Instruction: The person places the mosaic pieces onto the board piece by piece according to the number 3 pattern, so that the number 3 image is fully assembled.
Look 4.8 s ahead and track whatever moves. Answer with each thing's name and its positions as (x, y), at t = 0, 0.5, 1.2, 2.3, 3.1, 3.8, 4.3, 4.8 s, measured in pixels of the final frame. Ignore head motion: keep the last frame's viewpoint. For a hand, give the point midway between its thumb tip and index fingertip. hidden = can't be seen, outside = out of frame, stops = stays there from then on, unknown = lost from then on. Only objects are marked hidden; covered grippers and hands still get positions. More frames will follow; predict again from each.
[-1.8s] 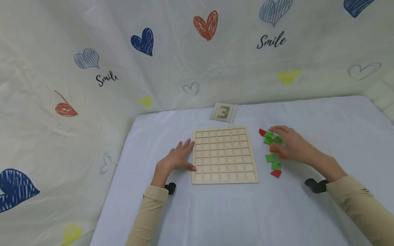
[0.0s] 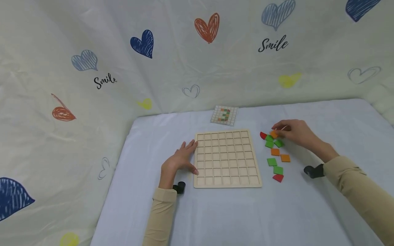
orange square tile: (274, 134) (257, 132) (236, 136) (216, 141) stops
right hand: (280, 132) (264, 134) (243, 136) (222, 142) (224, 141) (252, 138) (267, 137) (275, 138)

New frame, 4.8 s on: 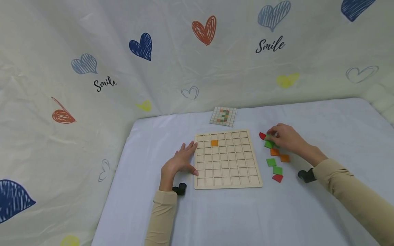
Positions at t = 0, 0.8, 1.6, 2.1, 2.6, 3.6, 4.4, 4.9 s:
green square tile: (268, 138) (267, 138) (258, 136) (250, 137) (240, 137) (223, 141) stops
right hand: (273, 138) (273, 136) (265, 137) (257, 137) (247, 138) (230, 141) stops

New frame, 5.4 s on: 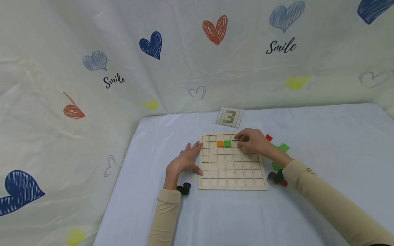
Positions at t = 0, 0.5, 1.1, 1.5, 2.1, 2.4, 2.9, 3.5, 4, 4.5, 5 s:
red quarter-circle tile: (269, 137) (269, 137) (268, 137) (268, 137) (265, 138) (264, 137) (266, 135) (258, 136) (249, 139) (240, 142) (235, 143)
right hand: (242, 142) (258, 141) (271, 137) (275, 138) (270, 139) (269, 139) (271, 134) (264, 137) (254, 139) (245, 141) (240, 141)

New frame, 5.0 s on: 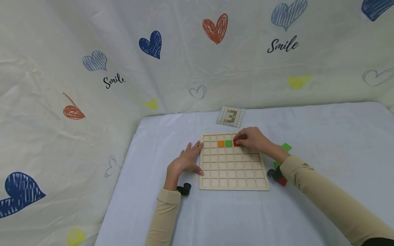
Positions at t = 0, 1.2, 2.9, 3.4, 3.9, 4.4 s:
green square tile: hidden hidden (275, 149) (271, 148) (265, 145) (256, 147)
right hand: (241, 141) (256, 140) (281, 147) (278, 147) (273, 147) (263, 148)

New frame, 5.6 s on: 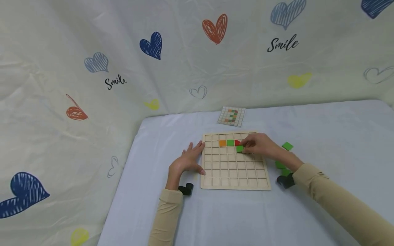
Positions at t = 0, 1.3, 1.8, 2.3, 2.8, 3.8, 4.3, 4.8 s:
orange square tile: hidden hidden hidden hidden (283, 154) (278, 151) (272, 149) (262, 149)
right hand: (247, 149) (259, 149) (270, 151) (283, 154) (288, 155) (284, 150) (280, 152) (269, 151)

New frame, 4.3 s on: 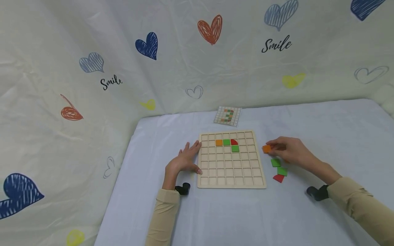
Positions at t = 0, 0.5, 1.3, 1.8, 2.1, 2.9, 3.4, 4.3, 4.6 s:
orange square tile: (267, 148) (257, 148) (242, 153) (236, 155) stops
right hand: (274, 150) (264, 149) (248, 154) (243, 155) (243, 156) (242, 157) (245, 153) (267, 152) (275, 157)

